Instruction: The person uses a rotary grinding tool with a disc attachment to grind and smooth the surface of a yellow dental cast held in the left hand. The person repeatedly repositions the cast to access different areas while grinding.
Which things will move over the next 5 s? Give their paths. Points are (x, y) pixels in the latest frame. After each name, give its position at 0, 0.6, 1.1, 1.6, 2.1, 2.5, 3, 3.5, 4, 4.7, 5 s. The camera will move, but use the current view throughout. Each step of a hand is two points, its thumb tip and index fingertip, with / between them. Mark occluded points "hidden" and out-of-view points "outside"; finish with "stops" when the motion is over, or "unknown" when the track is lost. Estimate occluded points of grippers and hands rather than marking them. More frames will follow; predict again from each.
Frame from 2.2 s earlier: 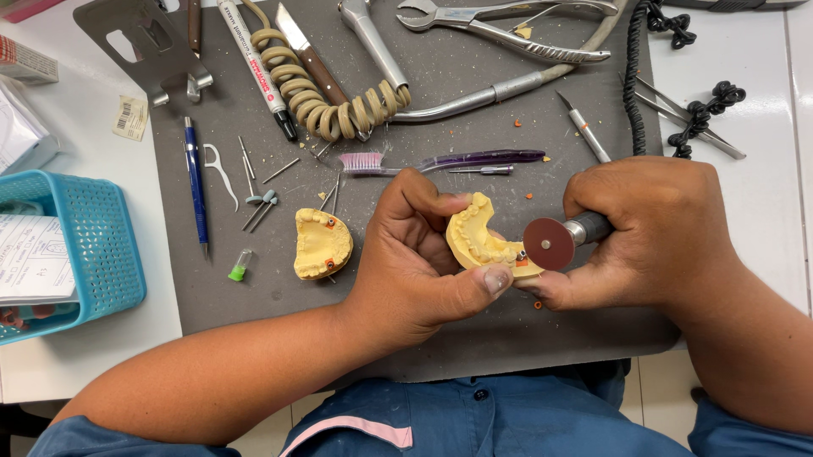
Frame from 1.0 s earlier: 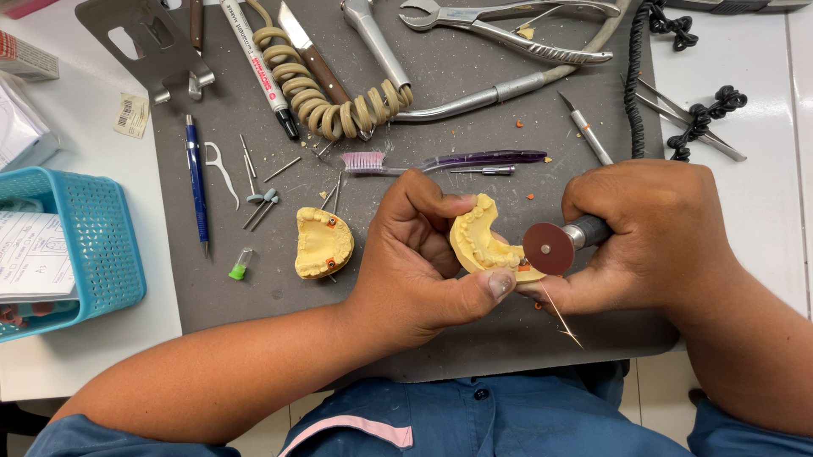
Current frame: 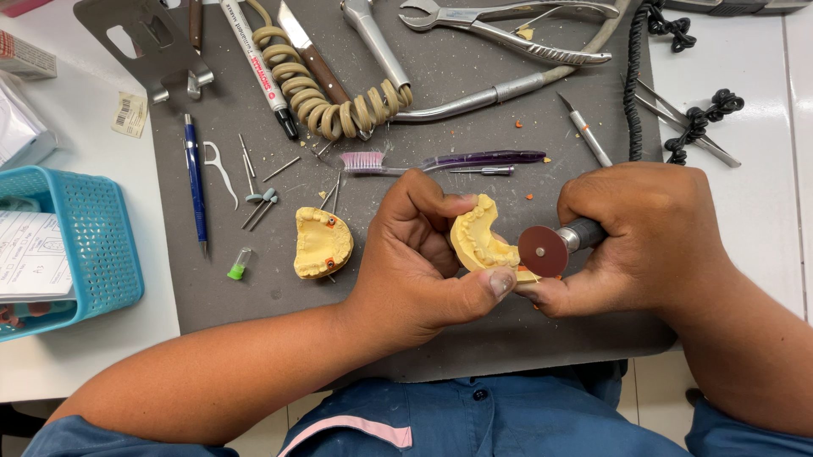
yellow horseshoe-shaped lower dental cast: (484, 246) (490, 222) (449, 156) (489, 216) (489, 250) stops
yellow upper dental cast with palate: (321, 241) (321, 241) (321, 241) (321, 241) (321, 241) (326, 229) (419, 217) (491, 167) (507, 197) (493, 186) (483, 172)
rotary grinding tool with red disc: (578, 236) (595, 195) (629, 104) (614, 84) (590, 115) (575, 113) (596, 82) (641, 147) (611, 204) (604, 229) (649, 213)
left hand: (499, 275)/(457, 222) (480, 231)/(454, 195) (458, 189)/(423, 117) (493, 246)/(478, 199) (391, 349)/(375, 274) (333, 276)/(326, 194) (429, 263)/(429, 174) (491, 204)/(482, 136) (470, 235)/(465, 188) (485, 241)/(475, 136) (477, 224)/(442, 152)
right hand: (522, 281)/(585, 233) (517, 256)/(581, 205) (613, 122)/(612, 135) (593, 109)/(595, 114) (574, 133)/(586, 136) (557, 132)/(569, 125) (575, 104)/(591, 113) (543, 213)/(564, 131) (525, 219)/(554, 169) (528, 207)/(549, 189) (552, 187)/(588, 188)

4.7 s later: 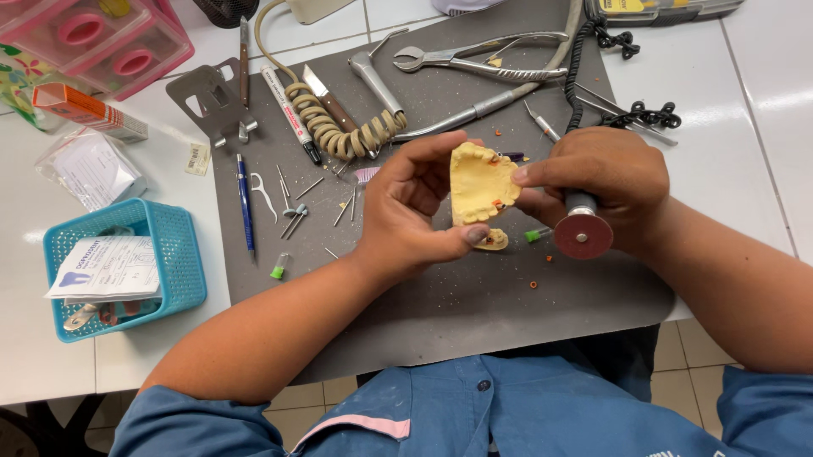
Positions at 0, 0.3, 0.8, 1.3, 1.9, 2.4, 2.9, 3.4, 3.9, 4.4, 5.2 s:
yellow upper dental cast with palate: (481, 183) (468, 169) (471, 169) (470, 179) (469, 166) (462, 154) (467, 174) (478, 173) (478, 182) (473, 193) (471, 193)
rotary grinding tool with red disc: (581, 207) (616, 188) (601, 179) (597, 172) (572, 111) (573, 44) (561, 150) (550, 151) (543, 161) (544, 181) (544, 187)
left hand: (481, 230)/(462, 145) (473, 217)/(432, 156) (471, 217)/(440, 153) (476, 228)/(442, 152) (446, 167)/(458, 146) (443, 162)/(453, 127) (444, 185)/(449, 152) (437, 181)/(467, 149) (450, 192)/(460, 160) (458, 218)/(453, 171) (464, 224)/(452, 171)
right hand: (516, 198)/(526, 178) (533, 180)/(560, 174) (531, 179)/(547, 168) (529, 170)/(548, 152) (554, 128)/(565, 121) (545, 58)/(556, 69) (497, 219)/(563, 163) (499, 206)/(556, 161) (494, 214)/(556, 175) (493, 220)/(550, 178) (494, 225)/(550, 187)

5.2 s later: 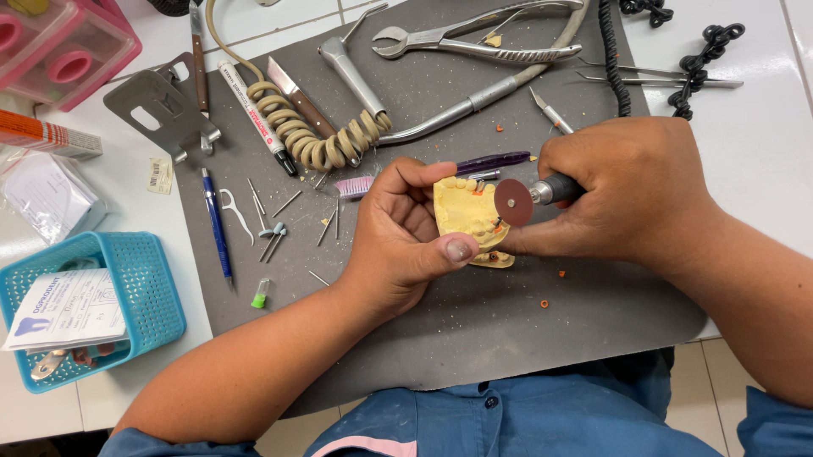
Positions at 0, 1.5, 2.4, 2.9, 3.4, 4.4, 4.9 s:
yellow upper dental cast with palate: (469, 212) (476, 206) (476, 204) stops
left hand: (463, 243)/(447, 175) (471, 228)/(458, 170) (471, 224)/(459, 166) (471, 227)/(460, 166) (473, 225)/(463, 166) stops

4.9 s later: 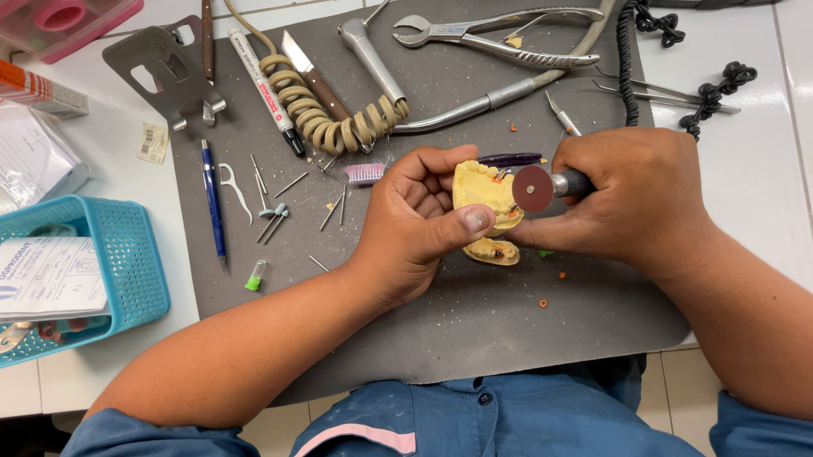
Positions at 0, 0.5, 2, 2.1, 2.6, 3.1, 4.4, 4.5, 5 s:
rotary grinding tool with red disc: (569, 183) (567, 182) (565, 181) (567, 181) (566, 179) (567, 182) (566, 178) (570, 182) (581, 201)
left hand: (480, 215)/(469, 159) (477, 212)/(470, 158) (476, 208)/(468, 157) (477, 207)/(469, 156) (478, 208)/(469, 155) (477, 209)/(469, 158) (478, 207)/(470, 155) (469, 198)/(471, 158) (458, 208)/(489, 171)

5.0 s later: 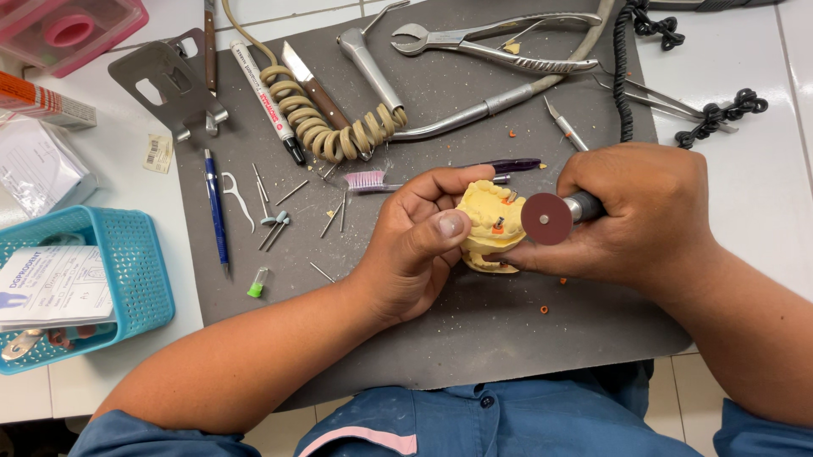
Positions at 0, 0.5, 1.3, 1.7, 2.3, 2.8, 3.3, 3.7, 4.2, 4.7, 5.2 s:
rotary grinding tool with red disc: (581, 207) (576, 221) (570, 220) (571, 217) (569, 214) (568, 212) (566, 212) (566, 211) (567, 208) (569, 207) (575, 206)
left hand: (456, 215)/(488, 177) (476, 259)/(475, 182) (475, 253)/(470, 174) (475, 248)/(469, 175) (477, 248)/(471, 173) (477, 244)/(470, 170) (477, 242)/(470, 169) (477, 244)/(471, 170) (479, 241)/(471, 169) (481, 240)/(475, 166) (485, 237)/(479, 167)

